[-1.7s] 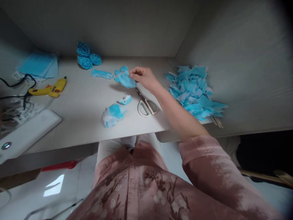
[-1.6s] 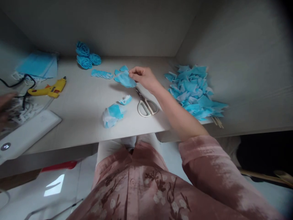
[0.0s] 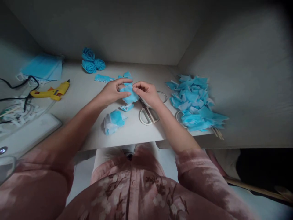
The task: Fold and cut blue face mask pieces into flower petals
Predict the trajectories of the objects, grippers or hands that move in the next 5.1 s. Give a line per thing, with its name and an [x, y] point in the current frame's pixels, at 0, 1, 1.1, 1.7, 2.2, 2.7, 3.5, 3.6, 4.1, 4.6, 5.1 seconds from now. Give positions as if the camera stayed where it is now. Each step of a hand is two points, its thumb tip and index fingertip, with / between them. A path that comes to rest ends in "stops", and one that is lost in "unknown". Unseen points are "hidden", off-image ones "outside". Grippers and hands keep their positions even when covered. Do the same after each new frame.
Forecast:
blue and white square mask piece: [130, 94] [129, 90] [129, 89] [129, 87] [132, 84] [130, 91] [130, 91] [129, 92] [122, 86] [124, 88] [124, 88]
left hand: [133, 94]/[132, 83] [129, 89]/[125, 76] [131, 92]/[126, 77] [126, 86]/[123, 74] [121, 83]/[120, 74] [131, 98]/[133, 84] [127, 84]/[130, 90] [130, 88]/[130, 93] [125, 86]/[126, 88] [126, 88]/[127, 92] [127, 84]/[128, 93]
right hand: [131, 89]/[132, 90] [132, 85]/[133, 91] [132, 85]/[132, 88] [130, 89]/[129, 81] [133, 86]/[137, 73] [133, 87]/[131, 76] [133, 86]/[135, 90] [132, 87]/[134, 91] [132, 89]/[130, 79] [128, 93]/[130, 93] [130, 90]/[132, 92]

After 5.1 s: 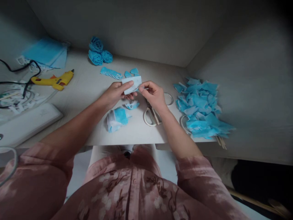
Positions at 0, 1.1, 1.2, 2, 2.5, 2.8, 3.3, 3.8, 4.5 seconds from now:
blue and white square mask piece: [132, 85] [136, 86] [137, 85] [152, 74] [151, 73] [144, 75] [132, 77] [135, 83] [134, 83]
left hand: [136, 81]/[135, 90] [136, 90]/[135, 88] [136, 89]/[134, 85] unknown
right hand: [138, 88]/[139, 90] [137, 91]/[135, 87] [137, 90]/[136, 87] [149, 79]/[153, 80] [149, 79]/[151, 77] [144, 83]/[144, 72] [144, 84]/[145, 68] [135, 93]/[134, 94] [138, 87]/[139, 85]

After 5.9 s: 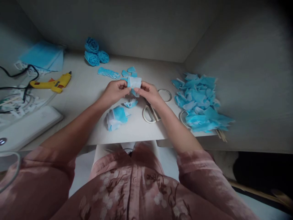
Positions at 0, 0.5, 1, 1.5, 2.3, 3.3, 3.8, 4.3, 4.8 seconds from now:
blue and white square mask piece: [134, 84] [136, 82] [135, 92] [134, 92] [134, 90] [135, 85] [133, 85] [131, 84] [131, 81]
left hand: [131, 89]/[127, 91] [134, 86]/[131, 93] [134, 91]/[130, 98] [135, 90]/[130, 95] [130, 86]/[128, 93] [133, 85]/[130, 92] [131, 85]/[128, 91] [130, 82]/[127, 88] [132, 82]/[128, 89]

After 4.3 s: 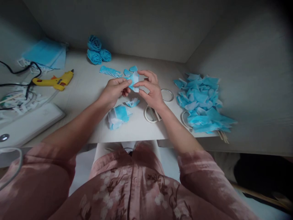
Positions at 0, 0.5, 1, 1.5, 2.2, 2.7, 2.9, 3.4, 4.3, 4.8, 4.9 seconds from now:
blue and white square mask piece: [133, 82] [134, 80] [134, 79] [134, 82] [135, 80] [136, 81] [135, 81] [136, 86] [136, 86] [137, 92] [137, 92]
left hand: [132, 81]/[129, 87] [134, 81]/[130, 88] [134, 79]/[128, 86] [135, 83]/[129, 89] [135, 82]/[130, 89] [135, 84]/[132, 89] [135, 85]/[131, 90] [137, 90]/[131, 93] [138, 88]/[131, 92] [137, 94]/[132, 97] [138, 93]/[132, 97]
right hand: [135, 89]/[132, 86] [137, 84]/[138, 87] [135, 91]/[135, 76] [134, 89]/[134, 90] [136, 85]/[136, 76] [137, 86]/[133, 79] [136, 86]/[133, 80] [136, 85]/[135, 83] [140, 83]/[136, 78] [136, 87]/[134, 79] [136, 87]/[133, 79]

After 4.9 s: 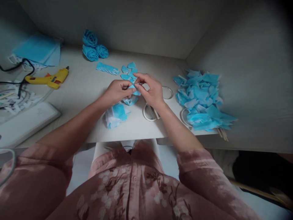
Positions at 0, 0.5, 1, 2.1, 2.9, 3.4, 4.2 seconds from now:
blue and white square mask piece: [135, 89] [133, 85] [133, 84] [132, 79] [132, 80] [133, 82] [133, 82]
left hand: [136, 91]/[129, 94] [134, 86]/[130, 89] [134, 83]/[130, 88] [130, 80]/[128, 84] [130, 80]/[128, 86] [133, 82]/[128, 90] [133, 82]/[129, 88]
right hand: [134, 84]/[130, 76] [136, 85]/[128, 75] [137, 83]/[128, 72] [140, 76]/[139, 80] [138, 76]/[137, 82] [137, 78]/[138, 84] [136, 80]/[136, 83]

